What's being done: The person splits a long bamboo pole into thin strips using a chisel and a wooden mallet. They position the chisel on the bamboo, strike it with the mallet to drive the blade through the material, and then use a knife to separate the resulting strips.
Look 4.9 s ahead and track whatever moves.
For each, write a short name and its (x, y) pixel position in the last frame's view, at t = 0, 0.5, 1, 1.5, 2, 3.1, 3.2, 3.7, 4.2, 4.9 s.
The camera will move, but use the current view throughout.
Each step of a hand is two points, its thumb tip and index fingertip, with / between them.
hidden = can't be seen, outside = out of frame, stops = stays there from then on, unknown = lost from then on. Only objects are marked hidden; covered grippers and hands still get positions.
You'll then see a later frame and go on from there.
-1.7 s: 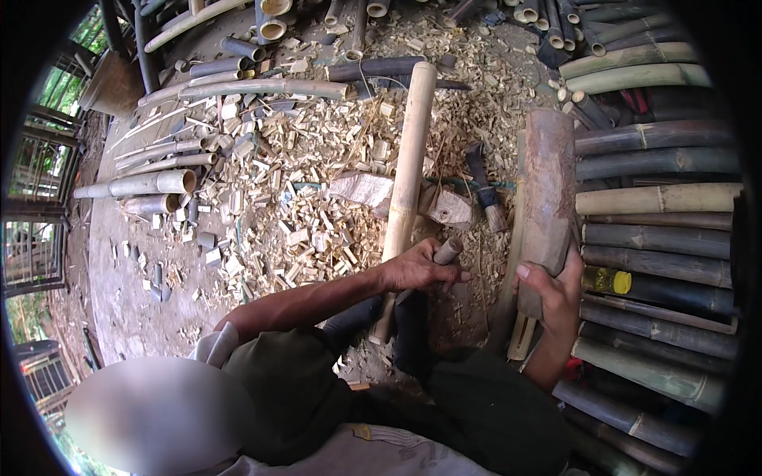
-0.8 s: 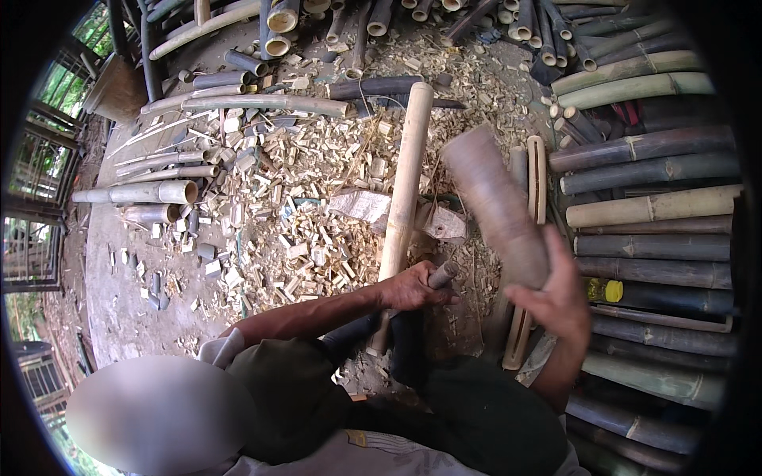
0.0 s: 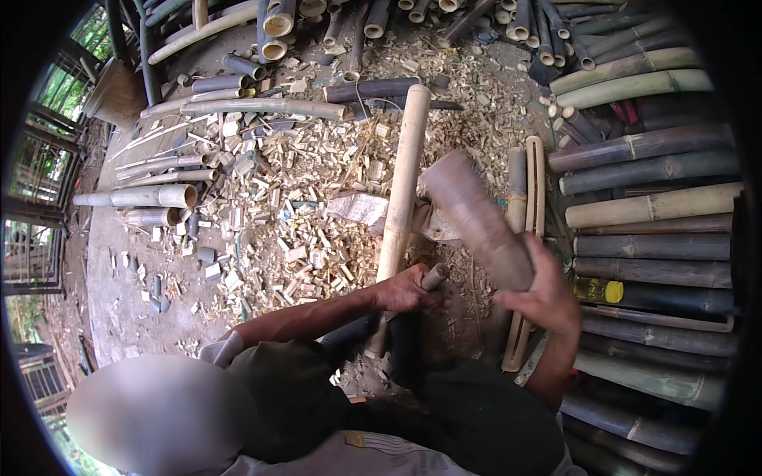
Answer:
wooden mallet: (479, 221) (481, 220) (548, 234) (472, 263) (481, 255) (508, 206) (554, 115) outside hidden (519, 132)
chisel: (421, 288) (417, 283) (428, 220) (390, 258) (346, 184) (368, 189) (373, 184) (386, 185) (388, 184) (416, 200)
left hand: (446, 301)/(435, 305) (438, 297)/(448, 281) (456, 226)/(444, 230) (405, 269)/(400, 250) (340, 142)/(352, 156) (392, 163)/(388, 186) (399, 162)/(396, 184) (410, 160)/(408, 180) (416, 164)/(413, 183) (445, 193)/(428, 209)
right hand: (495, 294)/(511, 227) (502, 296)/(510, 238) (530, 285)/(541, 255) (464, 304)/(476, 281) (471, 296)/(482, 272) (501, 273)/(515, 229) (528, 208)/(550, 147) outside outside (507, 203)/(520, 156)

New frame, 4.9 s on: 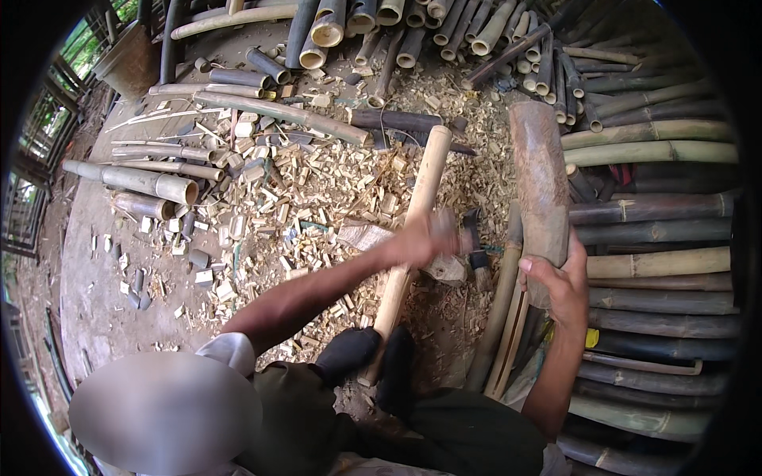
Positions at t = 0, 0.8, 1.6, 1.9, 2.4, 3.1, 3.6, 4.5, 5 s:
wooden mallet: (543, 200) (536, 218) (451, 220) (609, 156) (494, 229) (490, 244) (491, 242) (433, 233) (494, 228)
chisel: (431, 242) (436, 257) (425, 265) (425, 268) (359, 246) (353, 273) (375, 279) (401, 287) (362, 271)
left hand: (459, 239)/(441, 252) (474, 262)/(451, 274) (465, 273)/(451, 274) (457, 276)/(445, 279) (367, 217)/(361, 226) (359, 235)/(362, 256) (401, 271)/(398, 280) (427, 295)/(428, 284) (378, 246)/(370, 259)
right hand: (525, 263)/(537, 219) (518, 288)/(531, 239) (509, 275)/(530, 229) (564, 246)/(587, 195) (494, 287)/(501, 244) (488, 303)/(498, 261) (494, 307)/(506, 256) (469, 290)/(477, 246) (501, 300)/(502, 243)

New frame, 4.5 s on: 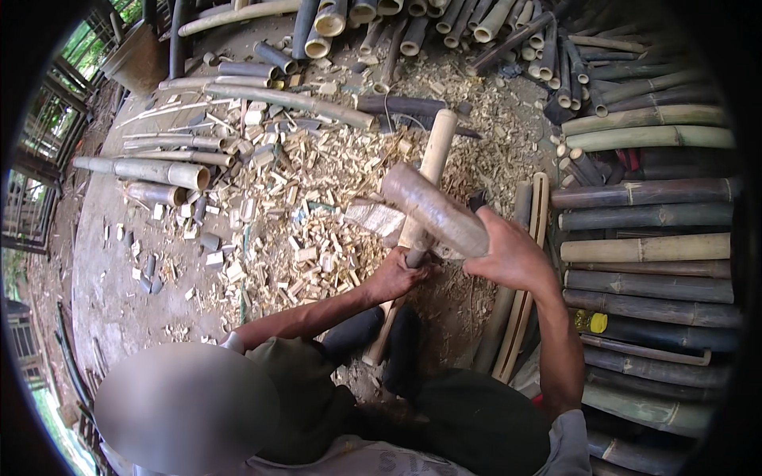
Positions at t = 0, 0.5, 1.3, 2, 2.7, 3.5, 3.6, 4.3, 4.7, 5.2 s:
wooden mallet: (438, 214) (495, 205) (473, 226) (405, 245) (491, 241) (455, 345) stops
chisel: (407, 268) (368, 258) (363, 273) (406, 320) (349, 322) (337, 287) (326, 289) stops
pale bamboo pole: (412, 238) (412, 238) (412, 238) (412, 238) (412, 238) (412, 238) (412, 238) (464, 139) (399, 228) (409, 253)
left hand: (433, 275)/(434, 265) (386, 229)/(378, 241) (377, 260)/(377, 279) (417, 291)/(412, 296) (362, 243)/(360, 253) (341, 260)/(337, 246) (356, 262)/(350, 237) (412, 150)/(423, 125) (399, 197)/(415, 200) (405, 265)/(387, 234)
right hand: (473, 268)/(481, 226) (502, 273)/(503, 220) (479, 290)/(484, 237) (456, 299)/(462, 261) (491, 316)/(508, 263) unknown

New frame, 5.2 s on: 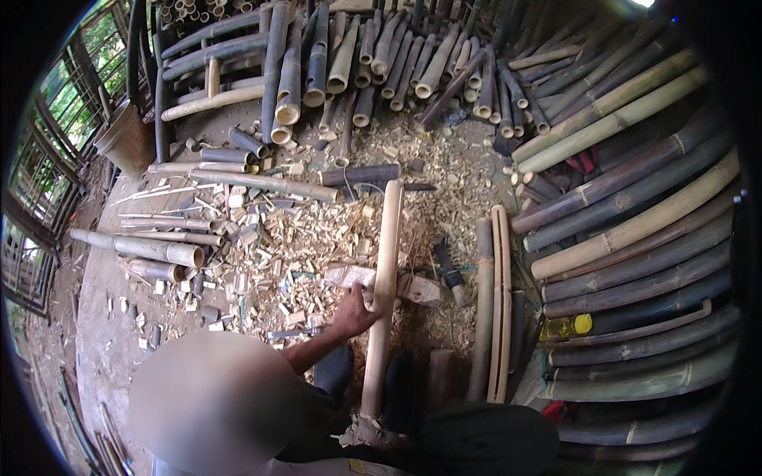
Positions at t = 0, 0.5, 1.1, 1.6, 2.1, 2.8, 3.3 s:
wooden mallet: (441, 376) (441, 376) (441, 376) (475, 314) (478, 311) (580, 198) (515, 200)
chisel: (298, 333) (298, 333) (309, 323) (386, 227) (412, 237) (410, 234) (422, 251)
left hand: (383, 312)/(364, 287) (384, 333)/(377, 328) (319, 337)/(320, 327) (419, 237)/(424, 229) (448, 255)/(443, 265) (447, 260)/(434, 268) (450, 249)/(444, 254)

